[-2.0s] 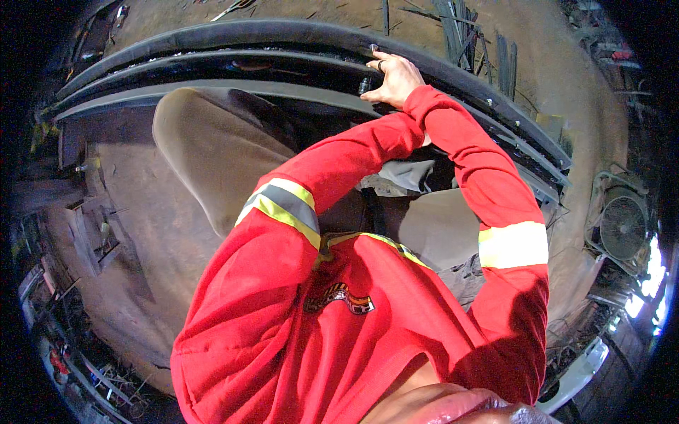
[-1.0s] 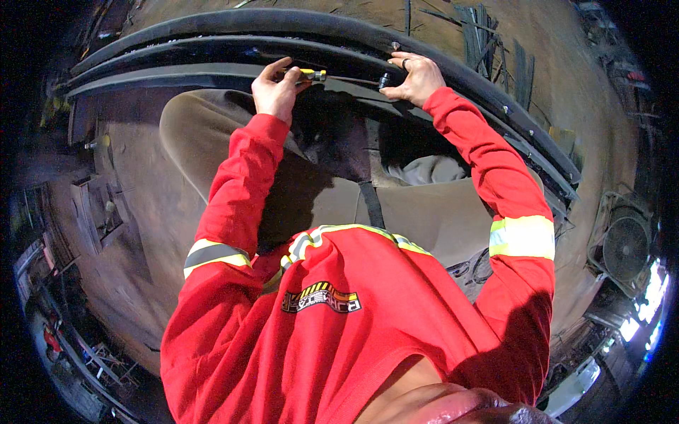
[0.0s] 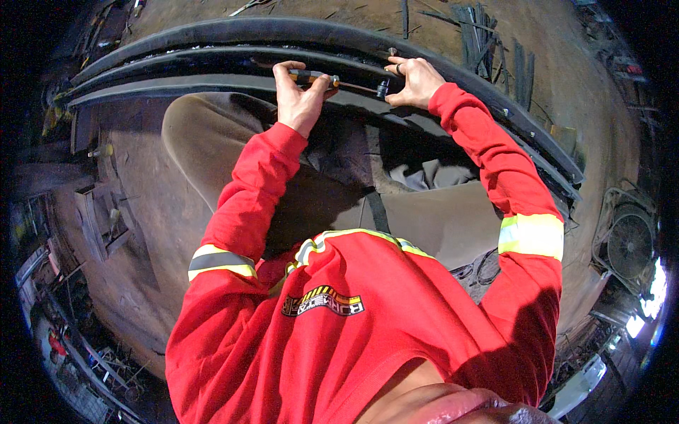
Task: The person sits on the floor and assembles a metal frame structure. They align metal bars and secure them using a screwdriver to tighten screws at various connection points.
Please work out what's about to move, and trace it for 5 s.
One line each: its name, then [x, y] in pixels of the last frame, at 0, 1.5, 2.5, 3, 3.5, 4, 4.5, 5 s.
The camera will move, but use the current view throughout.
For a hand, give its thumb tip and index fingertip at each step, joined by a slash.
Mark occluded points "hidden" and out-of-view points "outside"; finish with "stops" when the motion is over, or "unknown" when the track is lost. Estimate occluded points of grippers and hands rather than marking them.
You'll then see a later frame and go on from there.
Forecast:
yellow and black screwdriver with socket tip: [337, 83] [399, 99] [326, 83] [336, 83] [340, 82] [378, 95] [413, 111] [413, 108]
left hand: [328, 75]/[305, 64] [474, 145]/[477, 131] [289, 70]/[282, 67] [306, 67]/[300, 70] [319, 65]/[302, 64] [400, 100]/[384, 72] [465, 154]/[471, 128] [461, 142]/[456, 117]
right hand: [393, 96]/[392, 67] [386, 100]/[388, 67] [389, 97]/[391, 67] [388, 99]/[391, 68] [390, 100]/[392, 69] [400, 80]/[401, 80] [397, 81]/[399, 82] [393, 92]/[389, 74]

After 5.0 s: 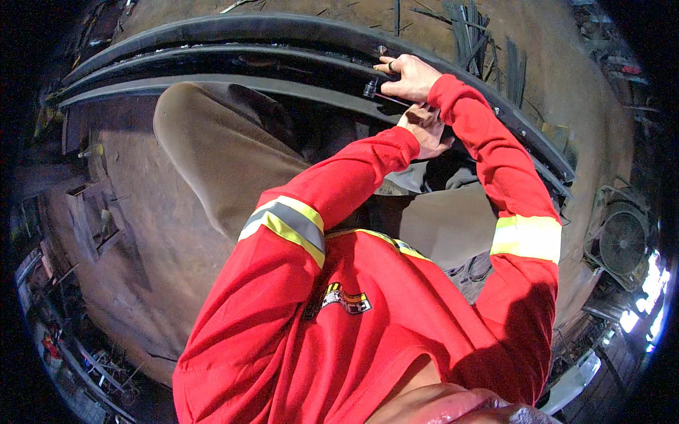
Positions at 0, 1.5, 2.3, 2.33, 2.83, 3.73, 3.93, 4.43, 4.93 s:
yellow and black screwdriver with socket tip: [403, 104] [388, 92] [462, 129] [461, 129] [459, 129] [459, 131] stops
left hand: [452, 138]/[447, 112] [394, 152]/[406, 145] [443, 133]/[457, 126] [444, 131]/[458, 124] [438, 133]/[449, 120] [452, 136]/[448, 125] [455, 135]/[453, 122] [449, 131]/[455, 121] [446, 131]/[455, 122]
right hand: [383, 88]/[379, 70] [378, 92]/[382, 97] [488, 145]/[487, 144] [487, 145]/[487, 144] [492, 139]/[491, 141] [489, 138]/[490, 139] [489, 139]/[493, 140] [489, 147]/[508, 127] [490, 146]/[495, 119]

